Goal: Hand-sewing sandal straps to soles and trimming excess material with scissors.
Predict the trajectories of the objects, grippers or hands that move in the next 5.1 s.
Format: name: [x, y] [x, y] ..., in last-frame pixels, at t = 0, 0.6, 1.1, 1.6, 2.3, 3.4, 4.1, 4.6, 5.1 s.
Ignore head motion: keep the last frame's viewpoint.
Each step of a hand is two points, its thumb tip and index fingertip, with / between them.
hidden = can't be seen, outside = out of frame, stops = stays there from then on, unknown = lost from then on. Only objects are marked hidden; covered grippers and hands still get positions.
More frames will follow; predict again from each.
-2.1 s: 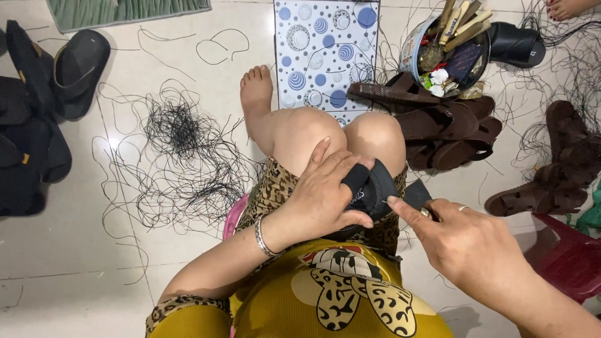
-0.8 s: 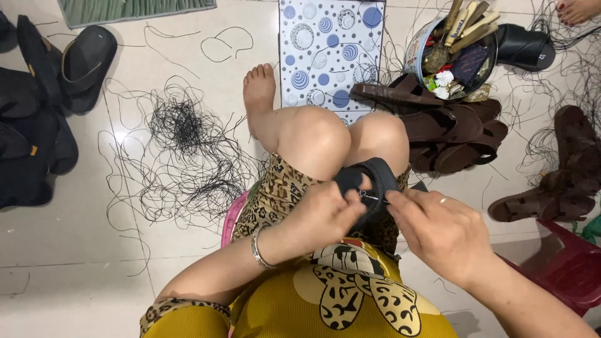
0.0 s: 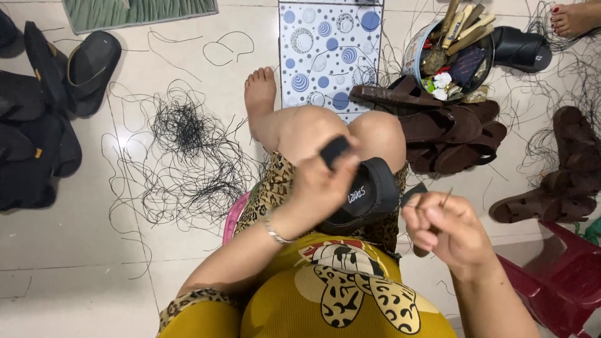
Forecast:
black SPORT sandal: [364, 195] [364, 195] [364, 195] [364, 195] [364, 195] [376, 190] [376, 190] [377, 186] [362, 190]
sewing awl: [430, 230] [423, 233] [416, 236] [433, 226] [467, 198] [403, 201] [503, 224] [431, 226] hidden
black sewing thread: [406, 208] [356, 181] [311, 156] [311, 161] [303, 166] hidden [431, 211] [383, 204] hidden
left hand: [358, 165]/[363, 153] [322, 216]/[299, 224] [251, 92]/[273, 111] [254, 97]/[274, 116] [244, 111]/[260, 108] [367, 212]/[360, 199] [359, 182]/[369, 157] [360, 192]/[348, 198] [329, 219]/[333, 225]
right hand: [430, 209]/[424, 222] [587, 168]/[565, 168] [441, 200]/[430, 227] [404, 222]/[396, 220] [458, 212]/[455, 159] [409, 208]/[410, 190] [494, 233]/[480, 202] [417, 234]/[395, 212] [592, 161]/[574, 163]

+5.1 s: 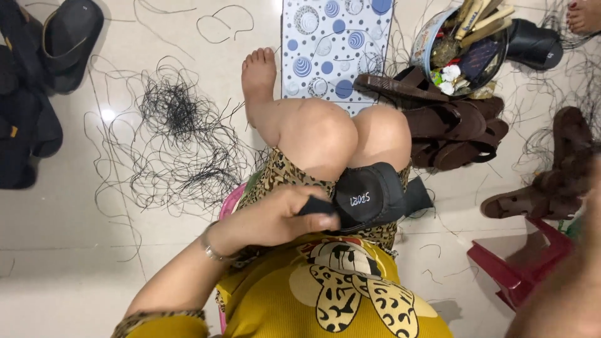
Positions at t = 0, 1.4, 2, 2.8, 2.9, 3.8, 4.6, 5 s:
black SPORT sandal: [367, 197] [367, 197] [376, 199] [385, 202] [387, 202] [376, 196] [361, 202] [361, 202]
sewing awl: hidden [435, 210] [411, 205] [477, 217] [454, 240] [445, 213] [425, 235] [533, 209]
black sewing thread: hidden hidden hidden [425, 214] [415, 221] hidden [312, 170] hidden
left hand: [328, 224]/[331, 230] [356, 184]/[324, 127] [346, 221]/[341, 220] [368, 195]/[382, 163] [374, 202]/[387, 176] [360, 210]/[369, 199] [244, 101]/[268, 129] [247, 92]/[259, 134]
right hand: [597, 164]/[577, 164] [446, 228]/[408, 204] [412, 217]/[408, 196] [464, 228]/[444, 210] [440, 219]/[446, 248] [423, 198]/[429, 197] [435, 193]/[430, 222] [486, 199]/[475, 185]

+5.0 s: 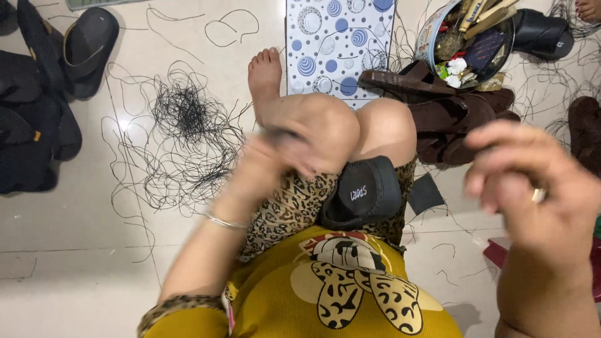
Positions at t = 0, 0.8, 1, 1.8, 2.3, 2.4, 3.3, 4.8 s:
black SPORT sandal: [363, 193] [378, 168] [368, 179] [387, 181] [379, 176] stops
sewing awl: [533, 195] [414, 209] [460, 211] [433, 214] [409, 200] [407, 200] [460, 284] [445, 225]
left hand: [257, 87]/[267, 127] [295, 194]/[288, 187] [254, 164]/[237, 149] [378, 215]/[390, 157] [372, 202]/[371, 187] [358, 204]/[363, 200] [363, 176]/[373, 164] [272, 137]/[303, 142]
right hand: [487, 187]/[476, 173] [387, 196]/[419, 168] [452, 199]/[480, 150] [438, 231]/[414, 200] [410, 205]/[412, 186] [412, 206]/[410, 186] [487, 260]/[487, 279] [419, 223]/[407, 223]

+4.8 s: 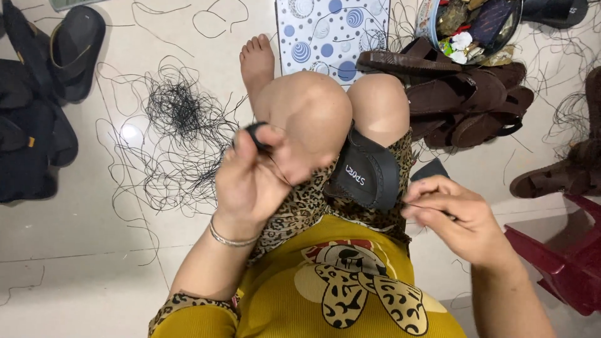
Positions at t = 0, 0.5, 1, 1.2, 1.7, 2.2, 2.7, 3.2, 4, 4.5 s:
black SPORT sandal: [364, 174] [374, 171] [369, 175] [385, 180] [377, 177] [377, 180] [376, 169] [370, 176] [376, 169] [370, 177]
sewing awl: [447, 216] [471, 223] [440, 205] [443, 206] [406, 197] [508, 228] [434, 233] [447, 227] [471, 218] [436, 198]
black sewing thread: [280, 173] [300, 166] [319, 160] [338, 169] [386, 190] [433, 211] [380, 207] hidden hidden hidden
left hand: [249, 137]/[280, 140] [368, 209]/[355, 206] [321, 157]/[303, 138] [385, 214]/[380, 157] [364, 232]/[362, 225] [355, 176]/[364, 151] [371, 212]/[372, 201] [335, 206]/[346, 210] [392, 215]/[379, 189] [274, 144]/[256, 115]
right hand: [420, 215]/[407, 215] [441, 228]/[433, 206] [435, 218]/[412, 195] [447, 221]/[420, 195] [411, 206]/[411, 183] [493, 238]/[480, 199] [407, 233]/[391, 212] [510, 165]/[522, 134] [441, 213]/[438, 210] [439, 218]/[406, 192]

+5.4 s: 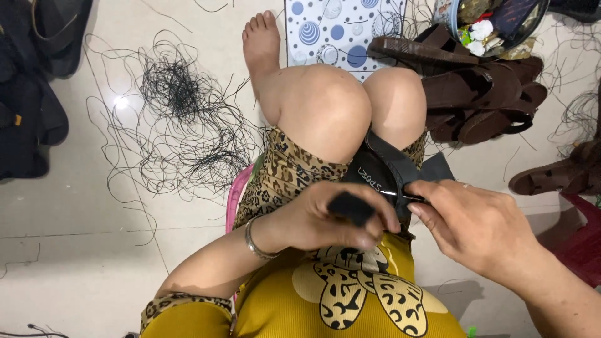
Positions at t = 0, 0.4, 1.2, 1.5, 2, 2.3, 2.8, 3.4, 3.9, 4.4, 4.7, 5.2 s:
black SPORT sandal: [381, 178] [389, 183] [391, 176] [390, 177] [386, 178] [388, 178] [378, 176] [386, 173] [384, 165] [374, 173] [372, 166] [372, 172]
sewing awl: [412, 197] [513, 226] [458, 224] [460, 200] [447, 209] [461, 212] [483, 203] [464, 206] [434, 206] [444, 213] [465, 211] [427, 208]
black sewing thread: hidden [448, 208] [375, 188] [375, 185] [367, 195] [341, 197] [327, 166] [310, 126] [295, 108] [295, 127] [290, 118] [380, 197]
left hand: [372, 242]/[377, 227] [365, 180]/[376, 157] [364, 189]/[371, 178] [366, 199]/[375, 183] [366, 207]/[374, 186] [361, 209]/[370, 188] [313, 161]/[323, 147] [368, 176]/[374, 156] [364, 184]/[361, 177] [356, 180]/[343, 181] [346, 150]/[352, 144] [343, 195]/[356, 180]
right hand: [420, 205]/[417, 186] [499, 234]/[485, 195] [437, 222]/[427, 220] [431, 194]/[425, 184] [423, 199]/[415, 191] [441, 204]/[425, 206] [461, 191]/[454, 191] [431, 204]/[432, 191] [402, 205]/[407, 199] [414, 209]/[414, 216] [466, 187]/[452, 186] [399, 209]/[395, 210]

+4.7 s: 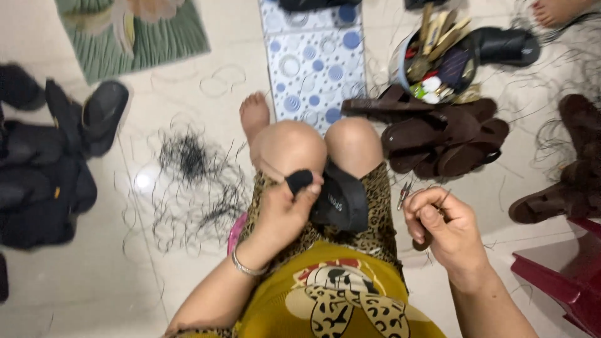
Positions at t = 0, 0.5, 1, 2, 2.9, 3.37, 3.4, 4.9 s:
sewing awl: [427, 231] [394, 232] [367, 237] [391, 238] [405, 215] [367, 217] [367, 216] [409, 226]
black sewing thread: [272, 170] [352, 226] [282, 182] [282, 170] hidden hidden hidden hidden
left hand: [318, 189]/[323, 185] [319, 226]/[329, 213] [332, 234]/[343, 220] [252, 177]/[281, 186] [331, 212]/[313, 179] [355, 234]/[342, 191] [352, 231]/[340, 196] [324, 208]/[326, 202]
right hand: [422, 209]/[413, 212] [371, 236]/[369, 238] [356, 229]/[350, 222] [402, 196]/[400, 229] [418, 232]/[381, 214] [375, 223]/[373, 207] [375, 223]/[374, 207] [386, 232]/[385, 241]

